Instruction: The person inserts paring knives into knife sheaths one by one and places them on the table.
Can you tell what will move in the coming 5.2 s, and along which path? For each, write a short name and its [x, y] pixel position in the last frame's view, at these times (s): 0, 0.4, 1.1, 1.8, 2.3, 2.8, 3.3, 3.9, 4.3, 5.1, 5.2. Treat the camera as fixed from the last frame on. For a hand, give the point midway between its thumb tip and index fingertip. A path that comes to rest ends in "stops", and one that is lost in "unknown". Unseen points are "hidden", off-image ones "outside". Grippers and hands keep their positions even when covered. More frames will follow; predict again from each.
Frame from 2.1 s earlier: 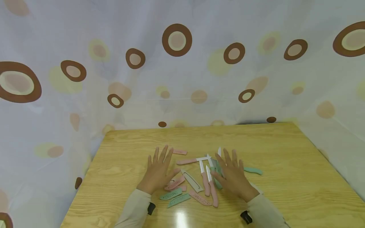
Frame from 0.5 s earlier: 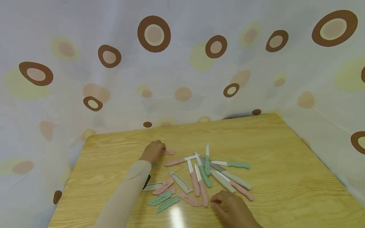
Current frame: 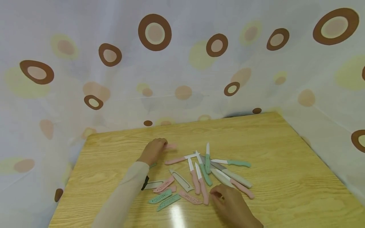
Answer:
pink knife sheath: [169, 147] [169, 145] [162, 148] [171, 154] [171, 155] [170, 156] [170, 157] [181, 167] [180, 167] [244, 145] [246, 148]
pink-handled paring knife: [202, 183] [202, 182] [204, 183] [200, 168] [198, 171] [198, 171] [198, 170] [194, 173] [192, 174] [254, 156] [256, 159]
left hand: [172, 145] [172, 144] [166, 147] [172, 152] [173, 154] [172, 155] [171, 156] [182, 163] [180, 164] [153, 161] [153, 163]
right hand: [214, 192] [209, 192] [214, 193] [215, 177] [213, 179] [212, 178] [213, 178] [210, 180] [209, 180] [260, 165] [262, 166]

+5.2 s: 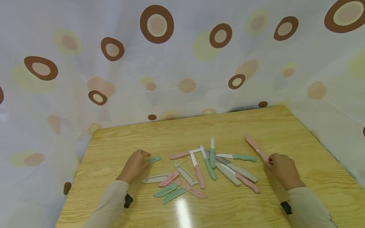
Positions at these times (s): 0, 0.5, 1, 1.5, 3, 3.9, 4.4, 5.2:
green knife sheath: [152, 160] [152, 160] [152, 160] [154, 159] [166, 153] [166, 153] [170, 157] [177, 163]
green-handled paring knife: [236, 156] [236, 156] [236, 156] [236, 156] [236, 157] [235, 152] [216, 159] [205, 167]
left hand: [157, 157] [157, 161] [157, 161] [160, 158] [170, 152] [171, 152] [175, 154] [180, 160]
right hand: [268, 162] [269, 165] [268, 166] [251, 165] [240, 155] [239, 153] [222, 159] [211, 166]

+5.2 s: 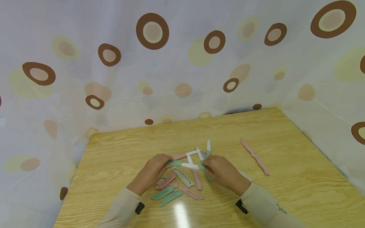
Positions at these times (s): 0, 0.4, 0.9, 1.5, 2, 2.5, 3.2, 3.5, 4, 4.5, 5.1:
green knife sheath: [173, 163] [174, 165] [182, 166] [182, 167] [209, 148] [257, 142] [252, 143] stops
green-handled paring knife: [201, 167] [200, 169] [194, 169] [194, 169] [223, 156] [267, 154] [260, 153] stops
pink knife sheath: [168, 181] [168, 181] [168, 181] [168, 181] [168, 181] [168, 181] [168, 181] [168, 181] [171, 175] [173, 174] [172, 166]
left hand: [177, 162] [179, 163] [185, 164] [185, 165] [173, 165] [173, 170] [173, 171] [174, 172] [177, 171] [177, 177] [178, 165]
right hand: [207, 167] [206, 168] [201, 169] [200, 170] [229, 158] [268, 158] [262, 155] [262, 155] [249, 153] [237, 164] [225, 166]

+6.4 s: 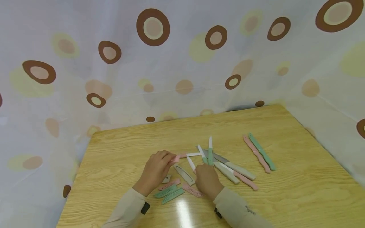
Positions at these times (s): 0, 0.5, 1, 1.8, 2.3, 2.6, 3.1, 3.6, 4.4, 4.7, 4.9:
pink knife sheath: [173, 160] [172, 159] [175, 157] [178, 166] [183, 172] [183, 171] [186, 165] [261, 132] [260, 139] stops
pink-handled paring knife: [195, 171] [199, 175] [201, 170] [197, 174] [193, 175] [193, 174] [202, 173] [270, 145] [269, 151] stops
left hand: [181, 158] [178, 157] [180, 155] [184, 166] [187, 174] [187, 173] [180, 164] [175, 181] stops
right hand: [203, 174] [207, 177] [214, 176] [209, 176] [207, 178] [206, 177] [216, 175] [272, 153] stops

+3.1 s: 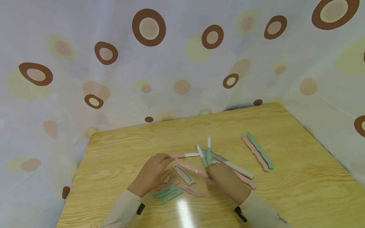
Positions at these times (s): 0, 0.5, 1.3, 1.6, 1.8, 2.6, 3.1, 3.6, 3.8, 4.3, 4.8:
pink knife sheath: [184, 165] [259, 132] [258, 138] stops
pink-handled paring knife: [200, 172] [267, 144] [267, 149] stops
pink knife sheath: [169, 184] [169, 184] [169, 184] [171, 182] [171, 181] [171, 180] [169, 174] [148, 160] [146, 163] [146, 164] [149, 163]
pink-handled paring knife: [182, 155] [182, 155] [182, 155] [182, 155] [182, 155] [182, 155] [182, 155] [182, 155] [182, 155] [175, 156] [175, 161]
left hand: [178, 164] [174, 181] [174, 183] [174, 182] [174, 181] [173, 180] [171, 173] [153, 161] [151, 163] stops
right hand: [214, 175] [270, 152] [271, 156] [270, 155] [270, 154] [270, 154] [249, 149] [193, 156] [185, 155] [182, 157] [181, 161]

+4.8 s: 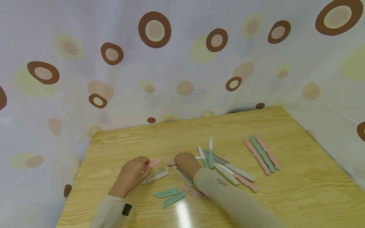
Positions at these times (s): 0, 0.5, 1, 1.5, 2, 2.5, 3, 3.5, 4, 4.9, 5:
pink knife sheath: [153, 163] [153, 163] [160, 162] [164, 162] [164, 165] [164, 165] [164, 166] [164, 167] [170, 175] [170, 172] [172, 170]
pink-handled paring knife: [177, 162] [178, 163] [191, 174] [185, 186] [185, 188] [188, 188] [188, 189] [188, 189] [187, 190] [183, 177] [184, 177]
left hand: [155, 164] [156, 164] [164, 161] [167, 161] [168, 163] [167, 163] [167, 164] [167, 165] [172, 172] [173, 169] [174, 167]
right hand: [183, 162] [187, 162] [195, 177] [192, 190] [192, 191] [195, 190] [194, 191] [194, 192] [193, 193] [204, 169] [200, 171]

